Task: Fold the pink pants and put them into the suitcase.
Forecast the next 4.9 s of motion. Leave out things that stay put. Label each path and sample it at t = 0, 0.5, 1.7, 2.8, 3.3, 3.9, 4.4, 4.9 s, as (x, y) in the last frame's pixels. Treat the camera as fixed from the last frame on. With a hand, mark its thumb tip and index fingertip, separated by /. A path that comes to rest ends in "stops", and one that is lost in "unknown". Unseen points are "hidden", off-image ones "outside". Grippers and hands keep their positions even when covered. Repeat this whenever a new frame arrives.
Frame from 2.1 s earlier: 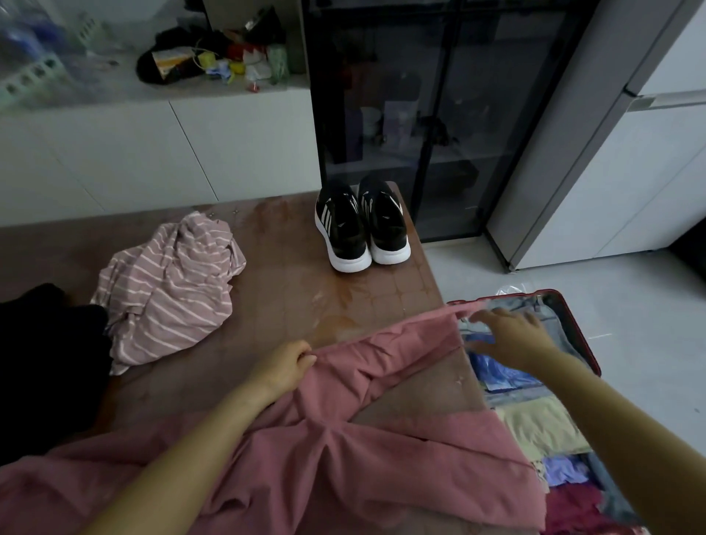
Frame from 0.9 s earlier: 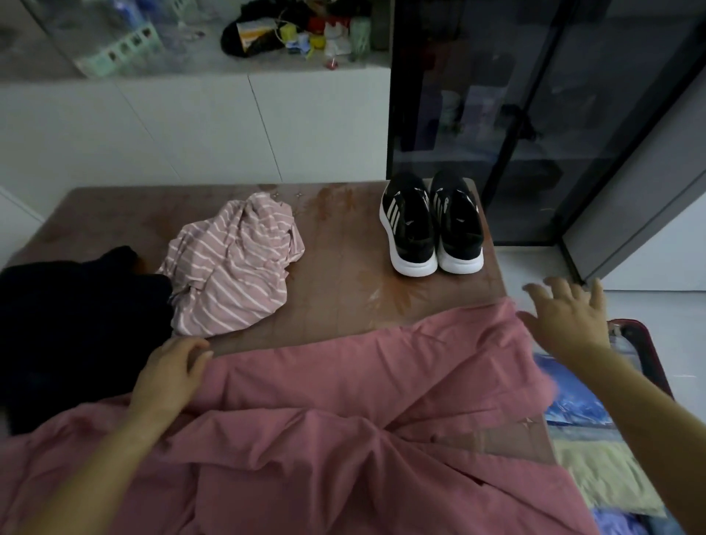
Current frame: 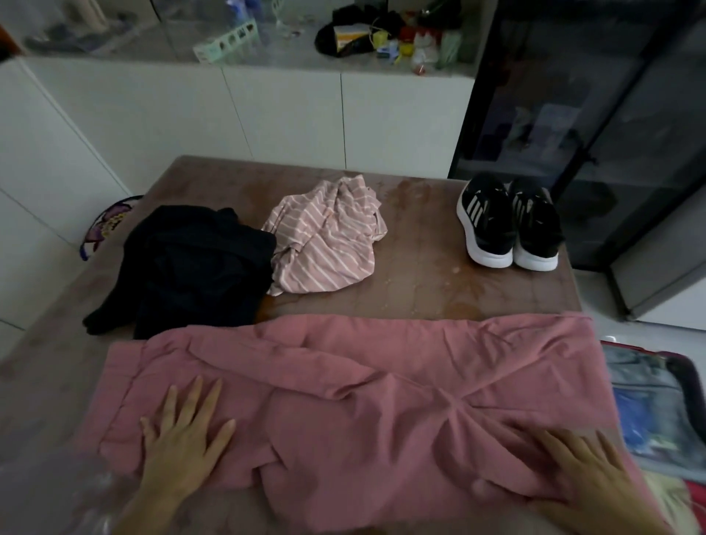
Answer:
pink pants: (359, 408) (339, 423) (370, 399) (436, 412) (469, 414) (428, 391) (307, 389) (312, 413)
left hand: (230, 418)/(218, 387) (178, 408)/(160, 403) (319, 347)/(304, 338) (494, 356)/(491, 355) (542, 355)/(536, 328) (650, 322)/(625, 327) (404, 356)/(386, 335) (459, 407)/(434, 377)
right hand: (523, 504)/(519, 427) (610, 526)/(613, 487) (624, 400)/(607, 408) (640, 395)/(627, 398) (661, 410)/(658, 394) (617, 383)/(617, 354) (511, 417)/(516, 399) (534, 405)/(536, 405)

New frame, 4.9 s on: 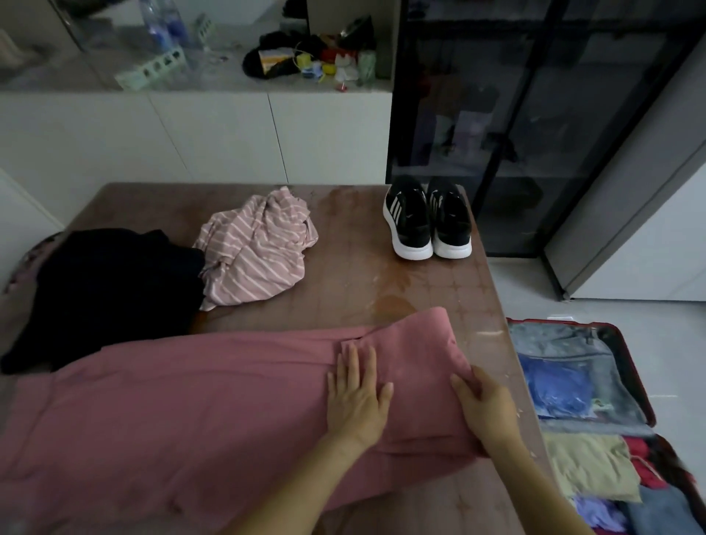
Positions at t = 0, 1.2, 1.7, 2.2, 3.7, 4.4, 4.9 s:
pink pants: (248, 419) (239, 425) (235, 405) (243, 402) (300, 423) (281, 428) (262, 429)
left hand: (390, 392)/(370, 368) (348, 380)/(343, 346) (393, 332)/(379, 333) (391, 332)/(383, 330) (374, 385)/(373, 369) (282, 386)/(276, 354) (313, 407)/(299, 357)
right hand: (453, 378)/(457, 379) (355, 510)/(357, 442) (403, 477)/(408, 442) (424, 495)/(413, 485) (419, 396)/(431, 421) (304, 447)/(327, 399) (341, 411)/(373, 380)

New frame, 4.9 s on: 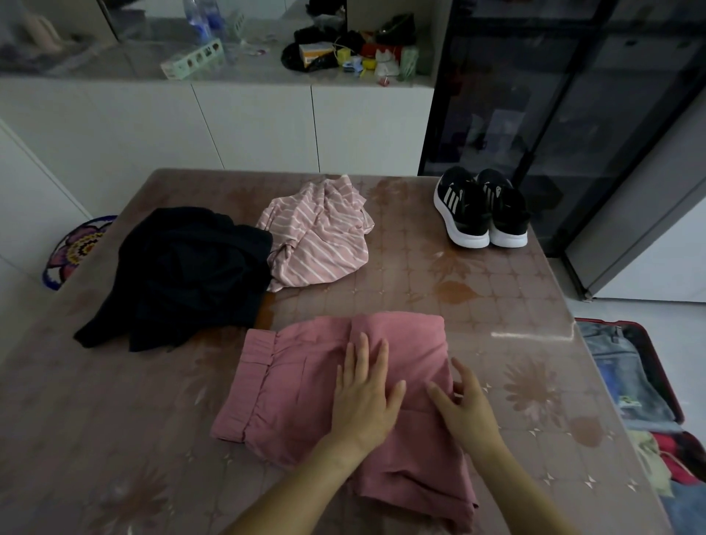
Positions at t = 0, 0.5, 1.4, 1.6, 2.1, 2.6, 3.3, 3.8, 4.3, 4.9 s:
pink pants: (347, 403) (337, 398) (375, 416) (372, 425) (370, 424) (308, 427) (298, 398) (308, 394) (310, 392) (384, 430)
left hand: (402, 381)/(380, 334) (431, 369)/(420, 326) (421, 304)/(424, 306) (429, 347)/(419, 311) (421, 355)/(389, 324) (310, 389)/(299, 361) (311, 426)/(281, 388) (286, 444)/(278, 374) (289, 421)/(216, 397) (353, 443)/(335, 393)
right hand: (425, 387)/(449, 359) (420, 431)/(447, 394) outside (487, 469)/(489, 476) (451, 407)/(448, 392) (329, 392)/(309, 380) (287, 358)/(281, 315) (326, 349)/(330, 310) (366, 378)/(398, 340) (447, 437)/(460, 381)

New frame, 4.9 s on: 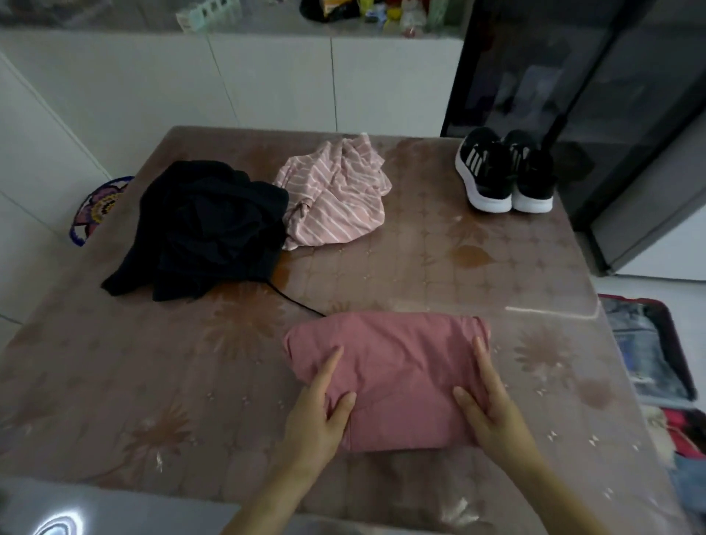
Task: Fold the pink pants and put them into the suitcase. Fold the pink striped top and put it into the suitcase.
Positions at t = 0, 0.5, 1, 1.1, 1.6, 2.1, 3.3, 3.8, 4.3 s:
pink pants: (392, 378) outside outside outside (682, 503) (611, 481) (694, 463) hidden hidden
left hand: (361, 390)/(345, 344) outside/(685, 498) outside outside (660, 501)/(652, 475) (601, 494)/(589, 459) (666, 430)/(639, 405) (661, 305)/(631, 289) (346, 227)/(327, 206)
right hand: (453, 390)/(469, 336) outside outside outside outside (636, 493)/(640, 479) (681, 436)/(686, 406) unknown

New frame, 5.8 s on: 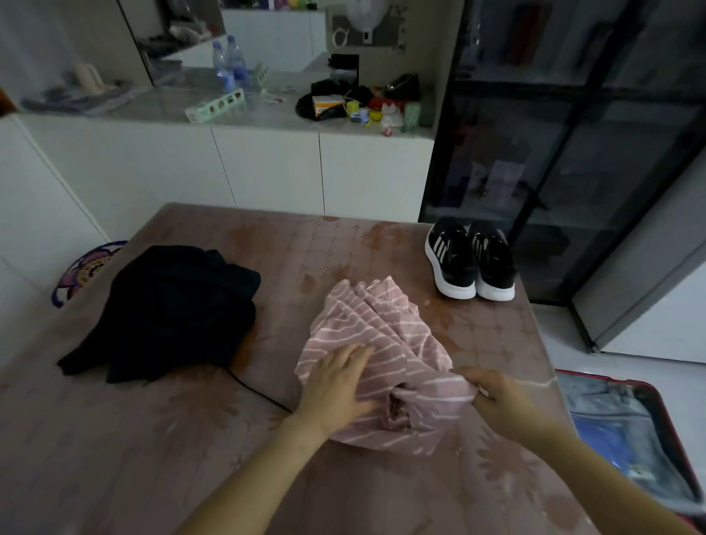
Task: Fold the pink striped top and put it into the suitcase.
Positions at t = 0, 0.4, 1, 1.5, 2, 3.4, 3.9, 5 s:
pink striped top: (381, 364) (422, 411) (357, 400) (343, 420) (389, 409) (408, 310) (382, 211) (425, 398)
left hand: (381, 400)/(372, 353) (398, 426)/(370, 434) (200, 360)/(204, 385) (286, 403)/(268, 355) (336, 356)/(326, 365) (274, 238)/(255, 246) (206, 40)/(208, 60) (232, 236)/(224, 245)
right hand: (470, 392)/(441, 384) (511, 403)/(494, 410) (456, 350)/(456, 344) (397, 383)/(400, 377) (537, 359)/(545, 377) (669, 173)/(668, 179) (694, 73)/outside outside/(687, 269)

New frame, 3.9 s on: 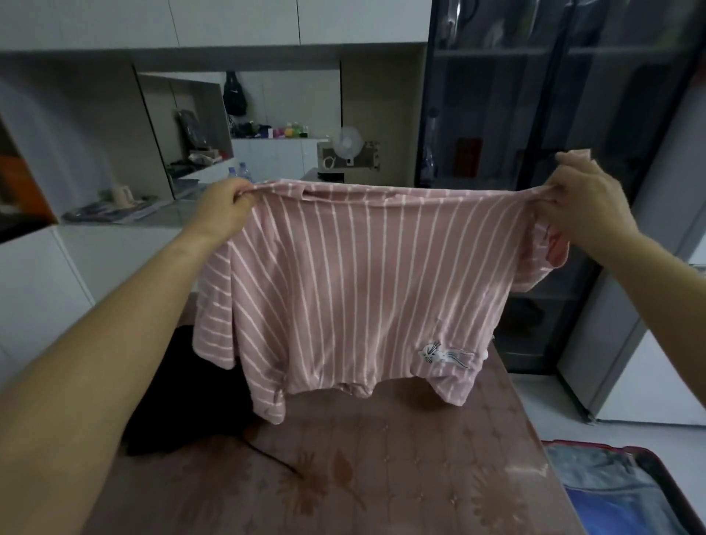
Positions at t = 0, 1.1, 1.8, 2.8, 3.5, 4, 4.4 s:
pink striped top: (370, 287) (407, 419) (379, 436) (388, 504) (376, 487) (385, 499) (385, 499)
black garment: (190, 403) (190, 403) (190, 403) (190, 403) (190, 403) (190, 403) (189, 377)
left hand: (258, 190)/(257, 200) (286, 298)/(267, 310) (292, 326)/(288, 339) outside outside (206, 475)/(182, 454) (230, 404)/(196, 391)
right hand: (538, 200)/(548, 189) (573, 308)/(558, 310) (477, 329)/(464, 327) outside outside outside outside

